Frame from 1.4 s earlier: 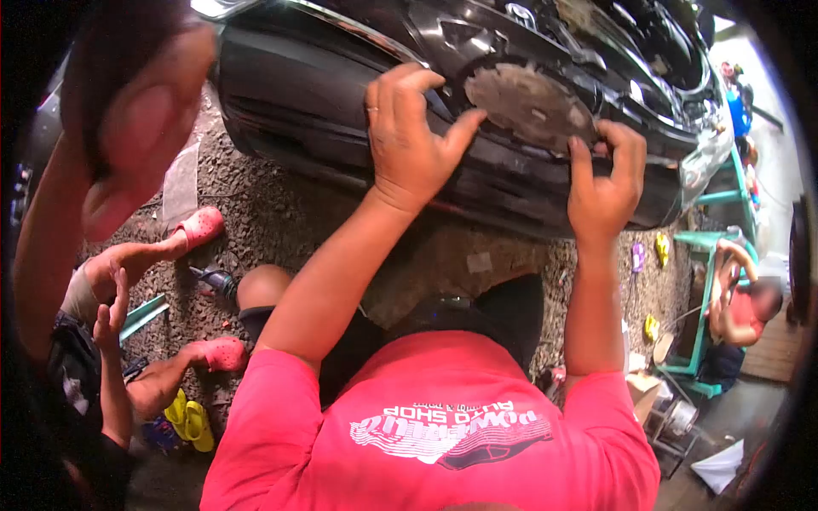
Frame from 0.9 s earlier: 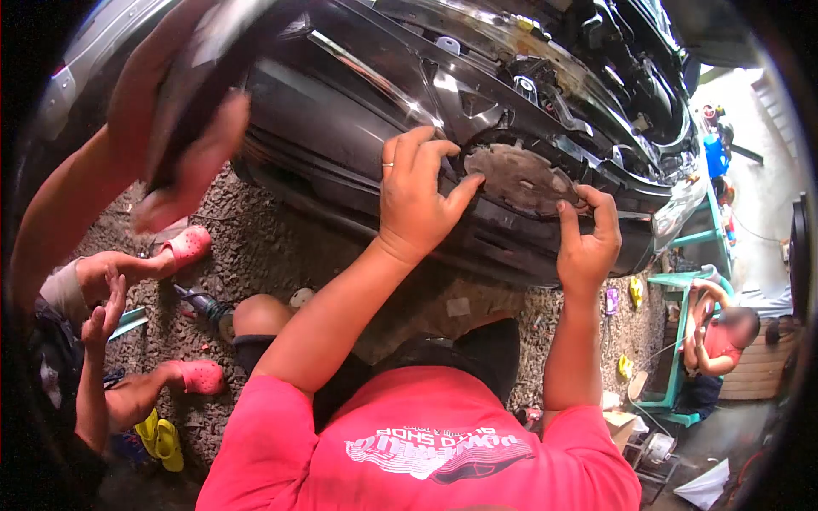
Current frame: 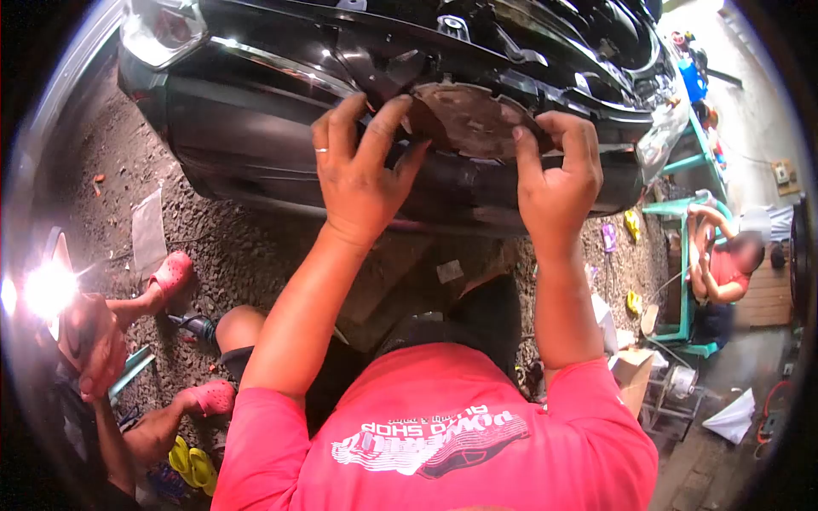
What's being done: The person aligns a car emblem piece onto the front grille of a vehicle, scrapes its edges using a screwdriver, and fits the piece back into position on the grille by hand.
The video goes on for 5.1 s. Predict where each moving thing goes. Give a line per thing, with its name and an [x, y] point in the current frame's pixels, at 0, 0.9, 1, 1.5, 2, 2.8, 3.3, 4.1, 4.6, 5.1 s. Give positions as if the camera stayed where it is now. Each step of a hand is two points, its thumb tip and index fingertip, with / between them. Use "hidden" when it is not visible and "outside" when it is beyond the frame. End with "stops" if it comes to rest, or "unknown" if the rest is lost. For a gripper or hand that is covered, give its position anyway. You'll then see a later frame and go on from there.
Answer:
left hand: [413, 147]/[410, 100] [438, 176]/[423, 104] [441, 179]/[423, 103] [436, 158]/[420, 96] [427, 158]/[421, 106] [432, 160]/[399, 103] [435, 152]/[373, 68] [433, 149]/[340, 68] [436, 146]/[366, 61] [442, 154]/[382, 53]
right hand: [527, 131]/[544, 124] [535, 122]/[539, 124] [538, 116]/[540, 119] [536, 116]/[547, 117] [510, 151]/[535, 116] [519, 140]/[541, 113] [514, 150]/[540, 111] [520, 150]/[543, 108] [507, 151]/[543, 109] [530, 154]/[553, 96]

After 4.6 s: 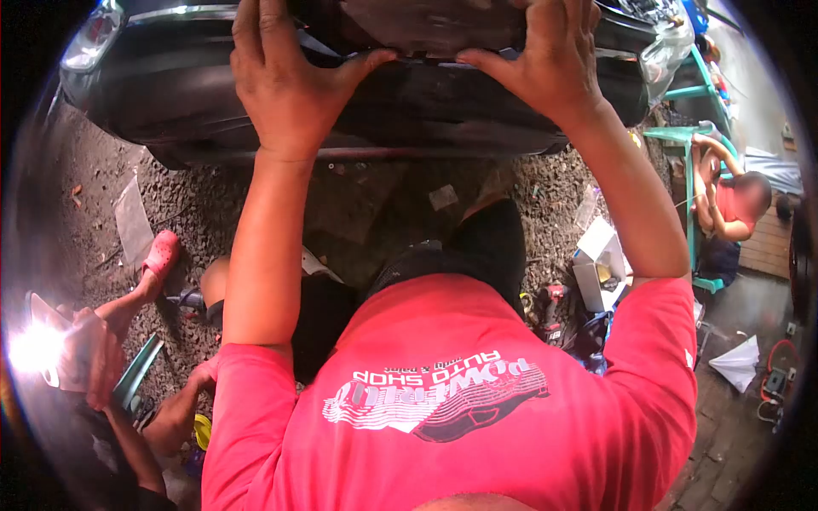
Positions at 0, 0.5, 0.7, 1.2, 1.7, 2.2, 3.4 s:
oval gray-brown emblem plate: [428, 18] [447, 17] [446, 13] [448, 14] [440, 13] [447, 11] [446, 16]
left hand: [392, 53]/outside [399, 60]/outside [397, 54]/outside [393, 43]/outside [366, 41]/outside [372, 40]/outside [380, 49]/outside
right hand: [482, 51]/outside [512, 51]/outside [518, 48]/outside [503, 42]/outside [484, 68]/outside [492, 60]/outside [485, 73]/[494, 59]

